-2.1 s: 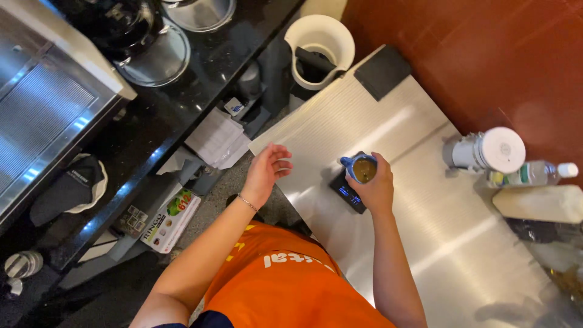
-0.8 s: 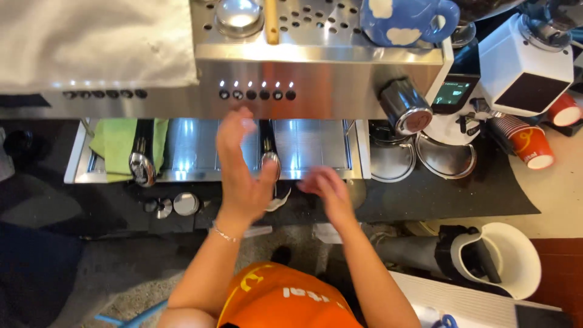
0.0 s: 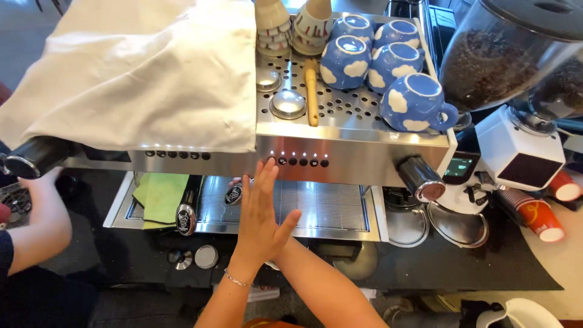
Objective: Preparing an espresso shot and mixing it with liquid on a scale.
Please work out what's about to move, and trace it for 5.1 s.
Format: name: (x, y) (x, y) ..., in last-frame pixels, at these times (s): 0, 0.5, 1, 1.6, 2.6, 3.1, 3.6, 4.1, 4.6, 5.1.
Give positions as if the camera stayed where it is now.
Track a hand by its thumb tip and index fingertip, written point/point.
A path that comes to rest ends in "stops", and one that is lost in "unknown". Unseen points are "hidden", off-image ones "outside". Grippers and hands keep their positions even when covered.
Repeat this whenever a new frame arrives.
steel portafilter with black handle: (240, 189) (356, 243) (497, 310) outside outside outside outside (520, 318) (440, 275) (383, 265)
left hand: (301, 212)/(275, 168) (307, 233)/(298, 210) (438, 313)/(440, 311) (509, 311)/(512, 299) (516, 313)/(517, 309) (512, 317)/(511, 316) (508, 323)/(508, 322) (484, 310)/(483, 314) (435, 290)/(430, 271) (328, 217)/(290, 181)
right hand: (270, 206)/(262, 204) (347, 272)/(345, 269) (493, 321)/(477, 309) (520, 327)/outside (535, 324)/outside (539, 322)/(529, 327) outside (495, 310)/(496, 314) (428, 291)/(428, 282) (376, 288)/(371, 278)

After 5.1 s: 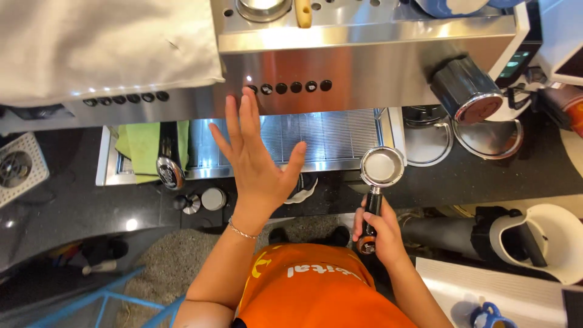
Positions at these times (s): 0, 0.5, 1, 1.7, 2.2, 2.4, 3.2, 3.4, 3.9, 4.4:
steel portafilter with black handle: (376, 191) (336, 177) (325, 181) (320, 185) (362, 201) (397, 208) (543, 222) (549, 222) (548, 226) (543, 225)
wooden-handled cleaning brush: (302, 11) (302, 11) (302, 11) outside outside outside outside outside (570, 255) outside
left hand: (305, 142)/(251, 98) (308, 211)/(312, 206) (312, 205)/(313, 210) (314, 205)/(315, 208) (352, 230)/(349, 224) (383, 236)/(384, 228) (516, 232)/(508, 221) (520, 227)/(516, 216) (523, 229)/(521, 220) (529, 223)/(509, 224)
right hand: (367, 214)/(363, 205) (319, 194)/(315, 186) (366, 161)/(365, 170) outside outside (582, 223)/(562, 224) outside (577, 253)/outside (568, 253)/(574, 257) outside/(582, 260)

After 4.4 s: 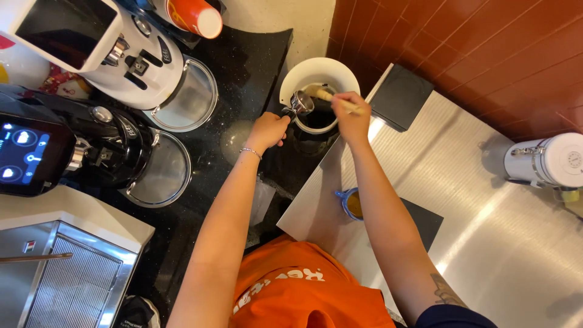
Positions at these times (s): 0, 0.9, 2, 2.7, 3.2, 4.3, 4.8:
steel portafilter with black handle: (293, 108) (293, 99) (298, 97) (287, 103) (289, 119) (287, 113) (289, 105)
wooden-handled cleaning brush: (333, 99) (333, 90) (331, 102) (360, 109) (363, 97) (318, 81) (329, 95)
left hand: (287, 118)/(283, 134) (284, 121)/(279, 105) (290, 120)/(283, 105) (285, 129)/(288, 119) (284, 146)/(292, 131) (288, 135)/(288, 124) (278, 130)/(272, 113)
right hand: (331, 99)/(332, 99) (331, 81)/(325, 88) (326, 101)/(319, 100) (363, 102)/(353, 99) (383, 76)/(373, 83) (316, 73)/(315, 77) (324, 93)/(326, 94)

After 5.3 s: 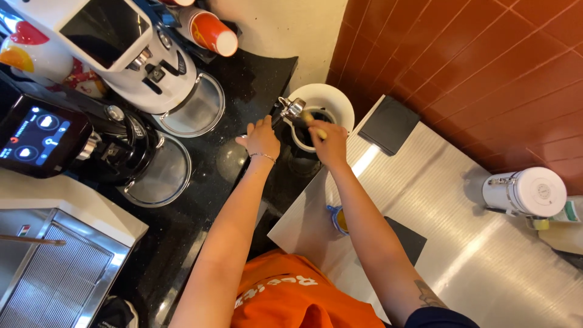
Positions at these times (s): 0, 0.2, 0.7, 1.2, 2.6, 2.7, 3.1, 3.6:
steel portafilter with black handle: (286, 113) (284, 116) (294, 131) (294, 135) (287, 113) (285, 114) (287, 122) (276, 126)
wooden-handled cleaning brush: (314, 126) (307, 133) (351, 112) (316, 116) (323, 126) (328, 123) (344, 116) (342, 108)
left hand: (271, 135)/(268, 117) (269, 139)/(266, 120) (286, 148)/(291, 148) (287, 153)/(293, 153) (274, 144)/(267, 119) (273, 142)/(265, 117) (277, 146)/(278, 129) (274, 150)/(277, 134)
right hand: (311, 129)/(309, 125) (302, 137)/(302, 134) (351, 112)/(348, 107) (313, 111)/(312, 115) (315, 128)/(317, 126) (320, 130)/(321, 129) (339, 120)/(339, 119) (359, 103)/(351, 103)

